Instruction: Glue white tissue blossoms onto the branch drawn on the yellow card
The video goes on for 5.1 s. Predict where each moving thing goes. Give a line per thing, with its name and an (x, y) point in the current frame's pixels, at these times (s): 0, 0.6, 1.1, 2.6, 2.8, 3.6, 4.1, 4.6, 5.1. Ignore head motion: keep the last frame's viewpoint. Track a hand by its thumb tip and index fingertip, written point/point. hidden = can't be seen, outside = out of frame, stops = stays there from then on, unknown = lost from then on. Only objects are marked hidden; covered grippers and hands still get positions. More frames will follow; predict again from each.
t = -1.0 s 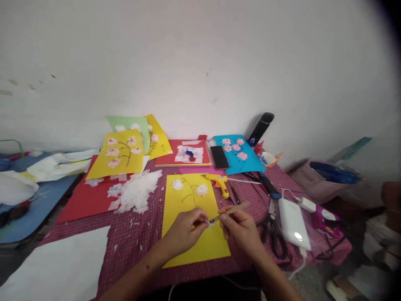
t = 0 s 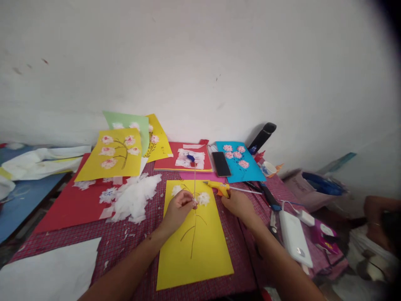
yellow hot glue gun: (228, 194) (235, 197) (221, 200) (219, 200) (218, 200) (220, 199) (222, 198) (219, 198) (223, 197)

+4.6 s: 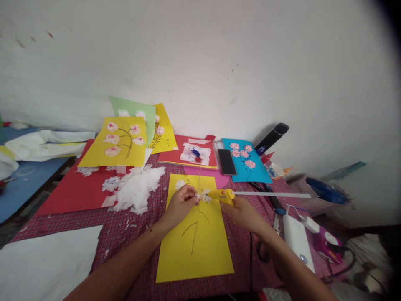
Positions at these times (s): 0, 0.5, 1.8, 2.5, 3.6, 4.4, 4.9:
wooden stick tool: (199, 180) (199, 180) (199, 180) (199, 180) (200, 182) (219, 185) (218, 183)
yellow hot glue gun: (224, 196) (229, 196) (227, 197) (241, 194) (230, 192) hidden hidden
left hand: (198, 198)/(195, 195) (199, 199)/(195, 195) (198, 198)/(195, 195) (198, 198)/(195, 196) (199, 199)/(195, 195) (200, 206)/(202, 198) (198, 203)/(199, 195)
right hand: (223, 204)/(221, 209) (225, 203)/(222, 206) (225, 206)/(222, 207) (235, 200)/(236, 205) (228, 194)/(236, 199) (217, 183)/(218, 192) (215, 183)/(216, 190)

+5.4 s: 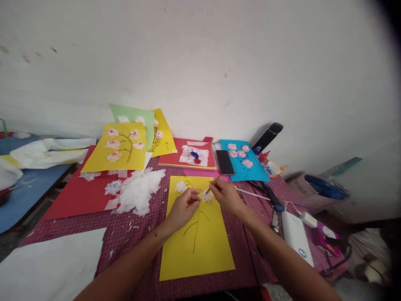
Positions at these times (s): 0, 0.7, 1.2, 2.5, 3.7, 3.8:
left hand: (198, 203)/(199, 194) (201, 199)/(206, 196) (203, 199)/(205, 198) (205, 194)/(207, 197) (199, 195)/(205, 192) (200, 195)/(205, 193)

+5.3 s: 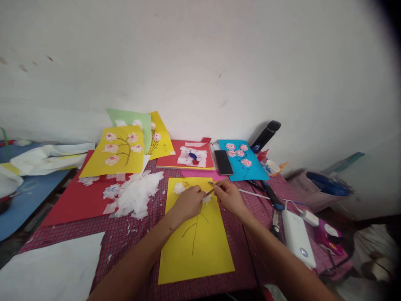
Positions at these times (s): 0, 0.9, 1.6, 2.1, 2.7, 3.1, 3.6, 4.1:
wooden stick tool: (217, 187) (220, 185) (251, 195) (267, 243) (262, 239) stops
left hand: (200, 199)/(204, 200) (201, 199)/(203, 201) (200, 194)/(204, 195) (196, 194)/(195, 197) (195, 194)/(195, 198) (198, 197)/(205, 192) (203, 201)/(212, 196) (191, 194)/(184, 199)
right hand: (215, 186)/(214, 190) (218, 183)/(219, 189) (241, 196)/(239, 194) (260, 244)/(257, 238) (256, 239)/(253, 233) stops

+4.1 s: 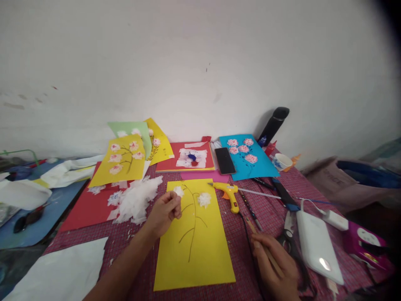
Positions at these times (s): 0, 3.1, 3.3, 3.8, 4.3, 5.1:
wooden stick tool: (263, 245) hidden (228, 260) (229, 260) (215, 268) (186, 279)
small white tissue piece: hidden hidden hidden (130, 223) (138, 233) (166, 235)
left hand: (182, 199)/(176, 204) (121, 223)/(126, 222) (130, 228)/(136, 224) (129, 224)/(130, 228) (137, 228)/(132, 231) (166, 228)/(164, 224)

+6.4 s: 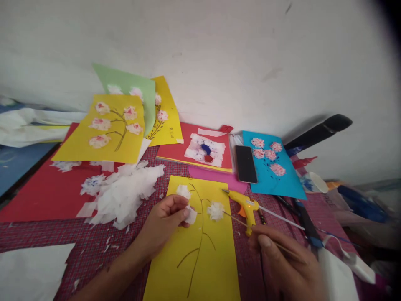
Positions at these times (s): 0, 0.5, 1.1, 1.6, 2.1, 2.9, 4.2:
wooden stick tool: (266, 238) (227, 197) (226, 203) (220, 203) (219, 203) (221, 203) (249, 287)
small white tissue piece: (190, 216) (192, 219) (191, 220) (191, 220) (191, 221) (191, 220) (193, 226)
left hand: (190, 210)/(187, 205) (192, 215)/(190, 209) (191, 216)/(190, 209) (191, 216)/(190, 209) (192, 216)/(190, 210) (193, 216)/(191, 209) (194, 221)/(190, 211)
right hand: (261, 240)/(252, 231) (231, 196)/(226, 197) (227, 200)/(222, 203) (222, 200)/(218, 203) (222, 199)/(218, 203) (221, 200)/(216, 206) unknown

